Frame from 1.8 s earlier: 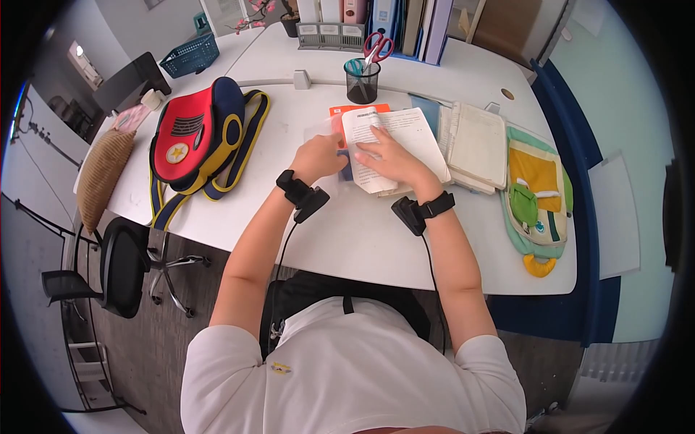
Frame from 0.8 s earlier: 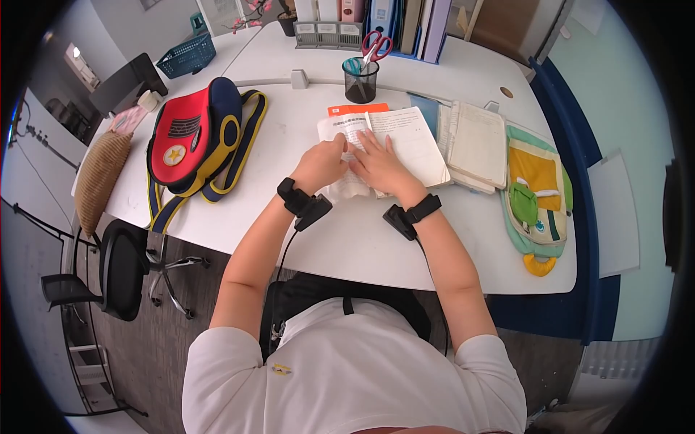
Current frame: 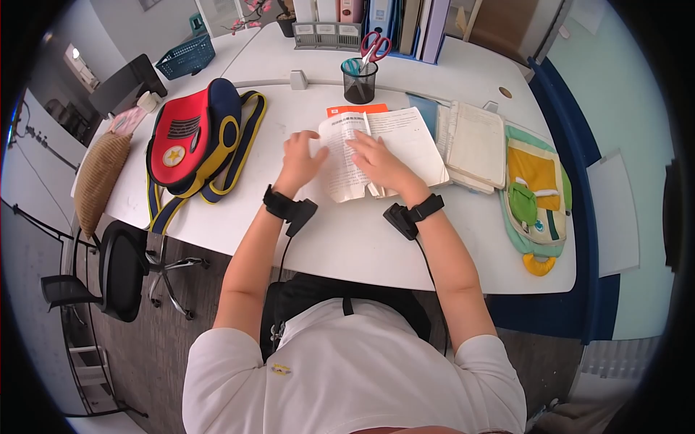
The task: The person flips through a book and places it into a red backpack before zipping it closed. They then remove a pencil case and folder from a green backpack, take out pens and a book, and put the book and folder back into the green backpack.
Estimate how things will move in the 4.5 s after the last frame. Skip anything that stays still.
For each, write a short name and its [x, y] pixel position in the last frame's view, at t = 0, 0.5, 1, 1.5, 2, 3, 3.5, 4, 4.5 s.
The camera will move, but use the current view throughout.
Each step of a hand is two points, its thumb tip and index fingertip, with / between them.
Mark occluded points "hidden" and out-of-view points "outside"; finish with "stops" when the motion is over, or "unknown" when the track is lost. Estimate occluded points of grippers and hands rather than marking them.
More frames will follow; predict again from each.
worn book with translucent cover: [382, 152] [380, 153] [379, 149] [380, 150] [378, 150] [371, 153] [371, 150] [344, 141] [337, 144]
left hand: [323, 151]/[316, 137] [298, 136]/[302, 141] [291, 124]/[322, 134] [326, 123]/[358, 126] [317, 125]/[349, 126] [376, 182]/[373, 156] [376, 177]/[373, 156] [326, 118]/[343, 119] [315, 136]/[311, 119]
right hand: [354, 159]/[348, 144] [357, 157]/[357, 141] [355, 151]/[356, 135] [357, 137]/[353, 129] [349, 140]/[352, 126] [419, 143]/[434, 139] [408, 127]/[415, 123] [340, 148]/[354, 124] [338, 154]/[358, 119]

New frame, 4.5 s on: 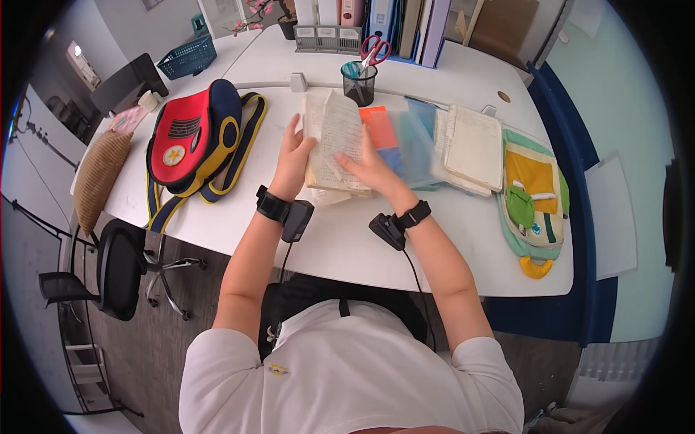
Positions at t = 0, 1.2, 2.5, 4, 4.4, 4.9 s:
worn book with translucent cover: [336, 145] [344, 155] [351, 150] [364, 150] [365, 152] [356, 156]
left hand: [314, 137]/[310, 120] [377, 173]/[380, 152] [396, 168]/[397, 145] unknown
right hand: [336, 156]/[357, 122] [401, 148]/[398, 145] [396, 167]/[397, 147] [396, 172]/[401, 168] [407, 147]/[407, 142] [409, 143]/[417, 123]

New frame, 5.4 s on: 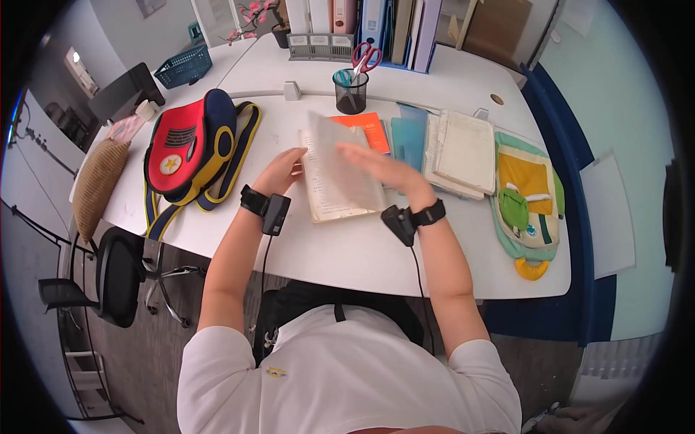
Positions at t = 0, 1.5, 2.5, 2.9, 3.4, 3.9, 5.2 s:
worn book with translucent cover: [340, 174] [359, 156] [359, 145] [360, 158] [358, 159] [357, 157] hidden
orange and blue book: [367, 132] [336, 125] [326, 123] [312, 147] [311, 153] [308, 155] hidden
red and navy backpack: [192, 146] [192, 146] [192, 146] [192, 146] [186, 146] [187, 145] [248, 147]
left hand: [304, 149]/[312, 152] [334, 161]/[336, 161] [335, 146]/[336, 148] [338, 166]/[343, 171] [204, 188]/[197, 147] [157, 152]/[155, 144] [258, 194]/[258, 185]
right hand: [345, 157]/[339, 143] [377, 172]/[371, 159] [369, 173]/[348, 192] [376, 175]/[361, 166] [373, 183]/[361, 169] [377, 180]/[367, 167] [278, 145]/[267, 140]

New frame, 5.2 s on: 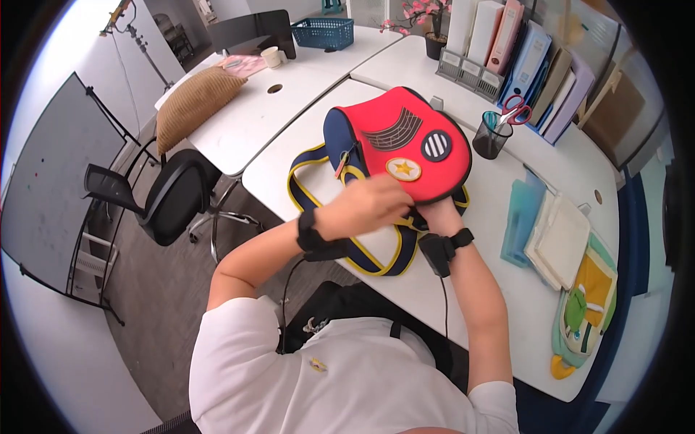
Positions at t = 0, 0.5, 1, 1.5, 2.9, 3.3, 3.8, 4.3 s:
red and navy backpack: [400, 152] [402, 158] [403, 159] [402, 158] [395, 157] [392, 149] [380, 162] [373, 158]
left hand: [402, 207]/[408, 200] [339, 164]/[337, 159] [354, 208]/[362, 203] [347, 187]/[365, 167] [325, 149]/[329, 141] [390, 192]/[395, 178] [362, 221]/[363, 214] [415, 198]/[404, 194]
right hand: [429, 165]/[417, 152] [423, 199]/[417, 206] [368, 173]/[365, 199] [369, 180]/[376, 192] [413, 222]/[424, 229] [431, 206]/[435, 205] [451, 167]/[454, 169] [437, 168]/[440, 170]

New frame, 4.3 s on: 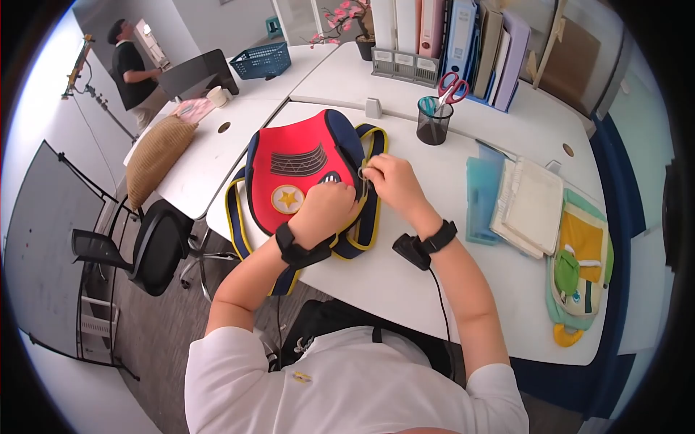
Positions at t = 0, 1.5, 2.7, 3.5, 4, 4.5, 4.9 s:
red and navy backpack: [306, 176] [285, 151] stops
cream book in clear sleeve: [529, 206] [522, 206] [558, 196] [601, 343] [588, 308] hidden hidden
blue translucent zip folder: [493, 179] [493, 179] [493, 179] [493, 179] [493, 179] [493, 179] [492, 196]
left hand: [352, 204]/[341, 203] [487, 197]/[471, 181] [541, 191]/[535, 177] [566, 295]/[569, 290] [612, 230]/[612, 226] [564, 265]/[568, 256] [473, 174]/[459, 169]
right hand: [365, 169]/[370, 171] [521, 225]/[547, 212] [584, 240]/[565, 207] [593, 376]/[601, 362] [584, 352]/[594, 335] [575, 276]/[586, 261] [575, 306]/[600, 289]

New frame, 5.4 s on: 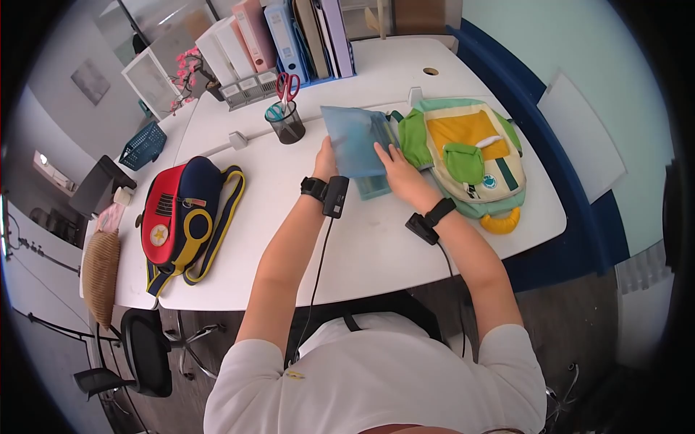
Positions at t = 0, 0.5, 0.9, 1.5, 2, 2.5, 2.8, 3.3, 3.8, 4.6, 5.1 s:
blue translucent zip folder: [359, 141] [397, 124] [434, 139] [462, 168] [556, 213] [555, 223] [518, 209] [505, 169] [486, 173] hidden hidden
teal pencil case: [370, 179] [378, 164] [398, 148] [464, 168] [567, 225] [566, 237] [528, 219] [498, 166] hidden hidden hidden
green and yellow backpack: [467, 154] [467, 154] [467, 154] [467, 154] [466, 152] [473, 152] [478, 144] [471, 138] [469, 139] [460, 149] [463, 151]
left hand: [330, 133]/[348, 136] [376, 159]/[374, 168] [387, 143]/[394, 147] [436, 188]/[439, 175] [470, 199]/[476, 186] [475, 143]/[471, 145] [475, 124]/[471, 123] [470, 122]/[466, 121] [471, 167]/[473, 163] [461, 215]/[477, 198] [461, 214]/[459, 192]
right hand: [393, 174]/[381, 144] [411, 165]/[410, 145] [425, 179]/[424, 159] [466, 194]/[463, 178] [567, 268]/[562, 254] [565, 281]/[560, 267] [539, 254]/[530, 241] [491, 183]/[486, 172] [485, 151]/[475, 153] [508, 141]/[502, 135] [521, 165]/[521, 168]

